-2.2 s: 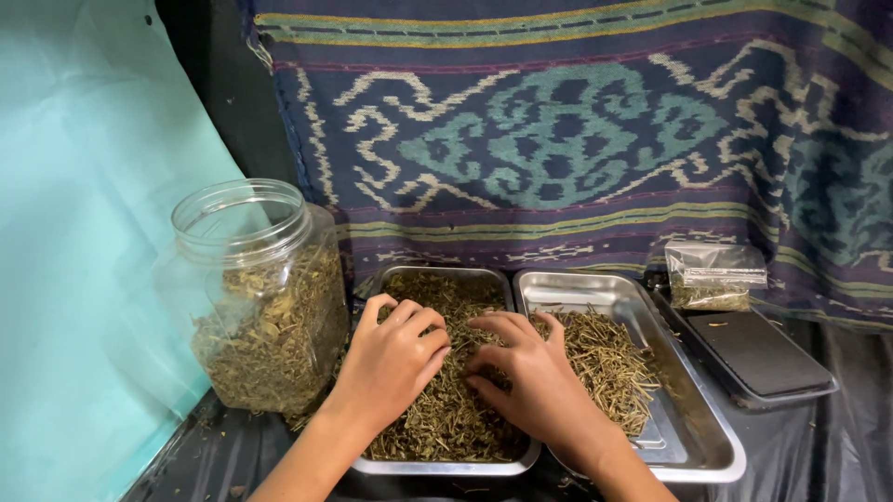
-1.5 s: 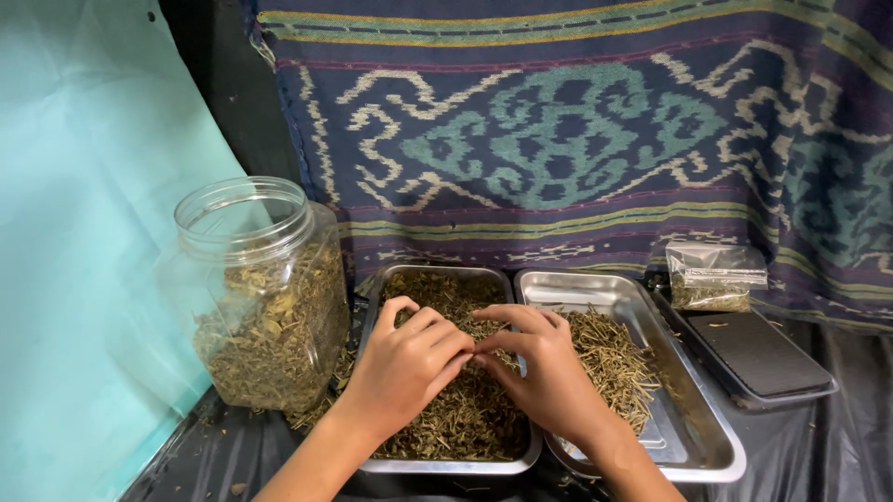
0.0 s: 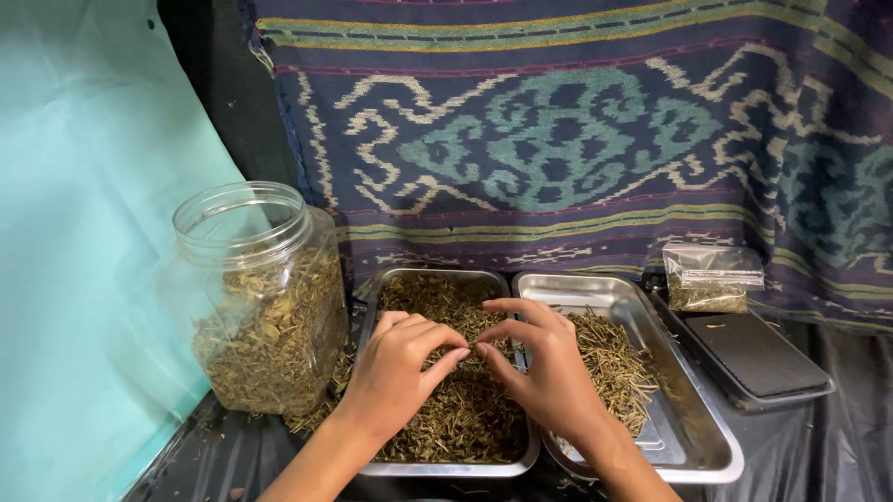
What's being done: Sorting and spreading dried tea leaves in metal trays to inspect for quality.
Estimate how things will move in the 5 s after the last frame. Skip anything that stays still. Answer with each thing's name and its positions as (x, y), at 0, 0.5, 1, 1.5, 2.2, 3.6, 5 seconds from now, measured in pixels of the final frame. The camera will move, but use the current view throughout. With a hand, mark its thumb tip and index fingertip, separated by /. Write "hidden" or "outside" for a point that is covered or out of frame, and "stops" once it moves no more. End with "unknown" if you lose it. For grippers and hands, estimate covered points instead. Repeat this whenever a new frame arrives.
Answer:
small dried tea leaf: (470, 346) (474, 349) (408, 282) hidden hidden hidden hidden
left hand: (468, 358)/(462, 347) (475, 362)/(466, 354) (403, 286)/(406, 284) (284, 234)/(291, 237) (420, 413)/(399, 393) (440, 361)/(440, 345) (444, 385)/(441, 377)
right hand: (480, 350)/(477, 343) (474, 352)/(474, 346) (485, 344)/(484, 338) (489, 345)/(486, 340) (486, 355)/(484, 352) (482, 417)/(494, 350) (482, 361)/(479, 349)

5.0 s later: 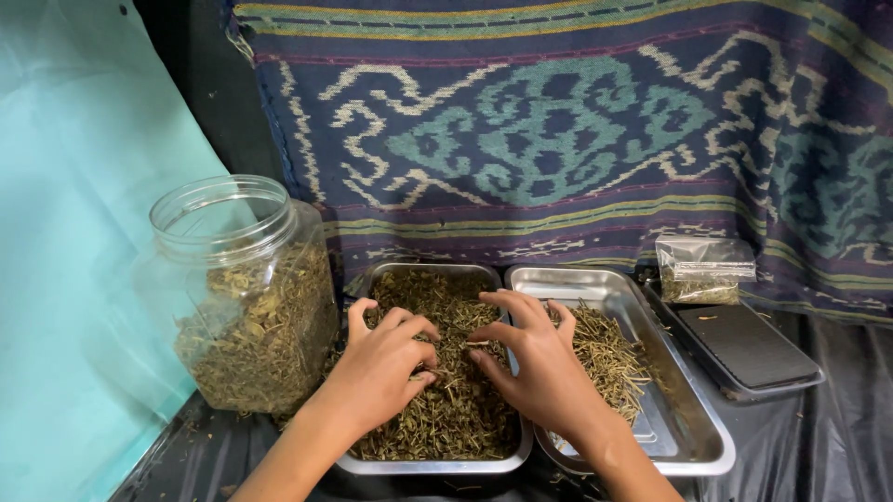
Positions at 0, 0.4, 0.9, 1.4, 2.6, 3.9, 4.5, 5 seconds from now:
thin dried tea stem: hidden (450, 366) (515, 312) hidden hidden hidden hidden hidden
small dried tea leaf: hidden hidden hidden hidden hidden hidden (474, 345) (408, 274)
left hand: (435, 382)/(431, 375) (443, 380)/(441, 365) (443, 359)/(441, 357) (456, 365)/(445, 362) (471, 373)/(465, 343) (456, 349)/(454, 341) (476, 356)/(472, 345) (406, 283)/(407, 271)
right hand: (473, 358)/(470, 346) (457, 378)/(455, 370) (533, 317)/(532, 311) (467, 360)/(469, 356) (476, 352)/(474, 349) (491, 348)/(489, 346) (472, 341)/(473, 335) (483, 326)/(484, 320)

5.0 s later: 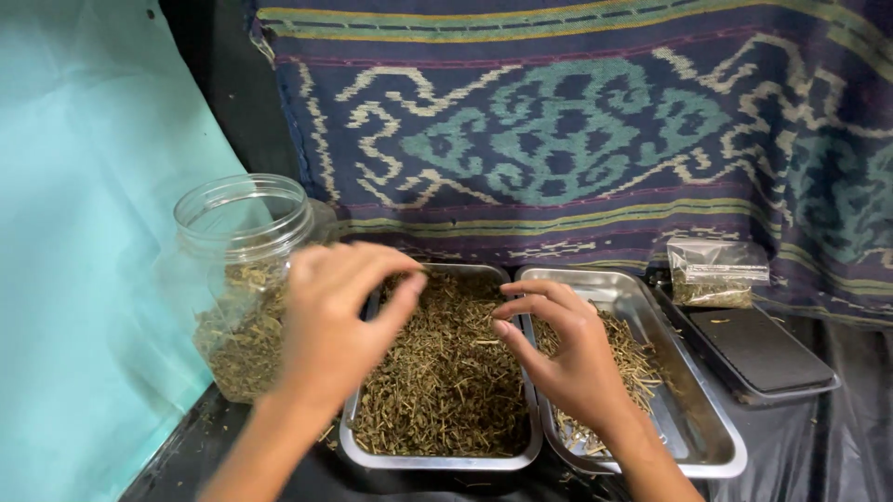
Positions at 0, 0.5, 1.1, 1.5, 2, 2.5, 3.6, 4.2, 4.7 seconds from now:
left hand: (421, 280)/(422, 269) (242, 189)/(241, 206) (476, 354)/(475, 341) (459, 370)/(457, 362) (481, 328)/(477, 312) (452, 357)/(448, 342) (471, 349)/(466, 348) (455, 336)/(460, 322) (456, 338)/(463, 320)
right hand: (496, 325)/(497, 318) (492, 338)/(487, 330) (486, 368)/(481, 342) (480, 381)/(486, 371) (486, 371)/(486, 362) (471, 388)/(470, 375) (478, 361)/(473, 353) (589, 325)/(586, 321) (585, 365)/(575, 351)

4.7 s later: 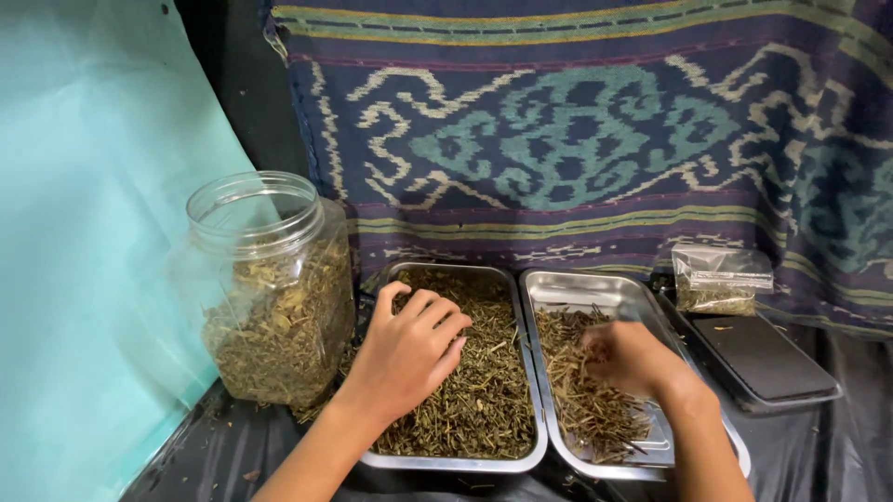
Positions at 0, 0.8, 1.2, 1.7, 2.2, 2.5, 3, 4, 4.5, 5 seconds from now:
left hand: (463, 339)/(470, 322) (463, 343)/(465, 337) (456, 338)/(458, 332) (451, 341)/(451, 335) (455, 345)/(455, 335) (455, 345)/(453, 337) (451, 340)/(449, 336) (448, 335)/(447, 331) (439, 329)/(429, 328) (444, 336)/(438, 333)
right hand: (589, 369)/(580, 354) (622, 350)/(606, 342) (604, 350)/(585, 334) (509, 357)/(492, 331) (512, 368)/(498, 355) (506, 362)/(506, 362) (507, 359)/(502, 350) (528, 336)/(530, 324) (526, 338)/(528, 331) (484, 380)/(483, 370)

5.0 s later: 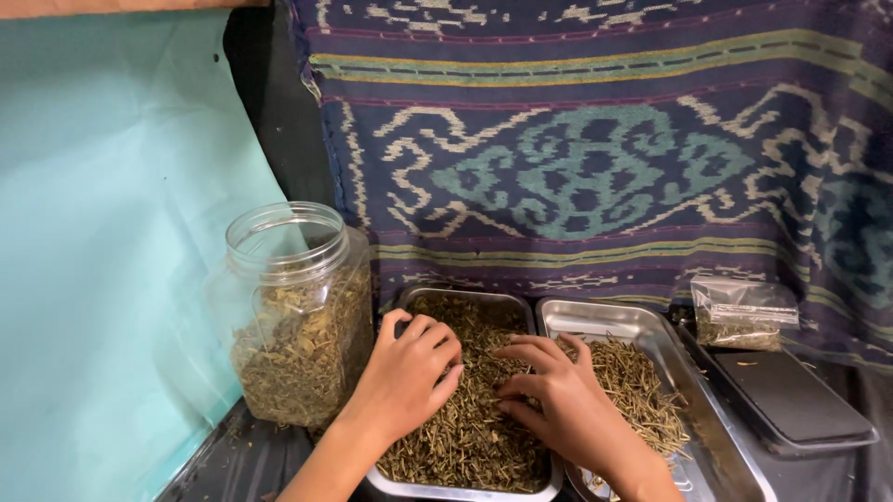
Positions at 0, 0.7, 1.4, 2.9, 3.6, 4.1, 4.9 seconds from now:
left hand: (461, 365)/(455, 361) (483, 383)/(484, 367) (456, 355)/(456, 350) (464, 360)/(464, 361) (470, 368)/(471, 366) (500, 396)/(501, 380) (331, 217)/(331, 212)
right hand: (499, 411)/(499, 400) (503, 389)/(500, 378) (581, 361)/(588, 360) (536, 403)/(527, 395) (531, 397)/(529, 396) (509, 402)/(508, 396) (512, 403)/(505, 392)

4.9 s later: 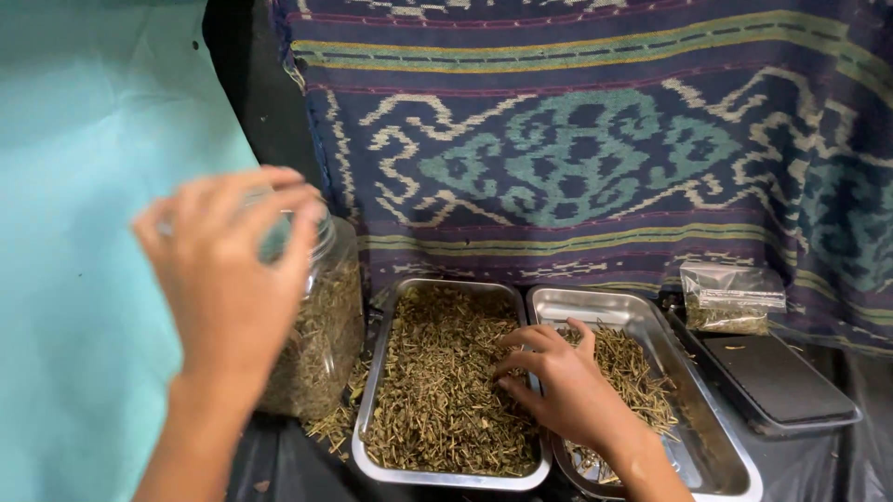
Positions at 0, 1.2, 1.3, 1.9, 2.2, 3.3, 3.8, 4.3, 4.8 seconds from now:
left hand: (312, 203)/(311, 198) (444, 396)/(416, 386) (455, 383)/(429, 375) (464, 370)/(463, 355) (475, 381)/(475, 366) (483, 367)/(481, 356) (459, 359)/(456, 359) (465, 375)/(464, 371) (465, 369)/(463, 364)
right hand: (501, 390)/(494, 378) (499, 391)/(494, 379) (499, 390)/(496, 381) (514, 369)/(506, 366) (504, 394)/(488, 376) (502, 375)/(494, 368) (529, 364)/(528, 355) (498, 391)/(496, 384) (550, 342)/(550, 330)

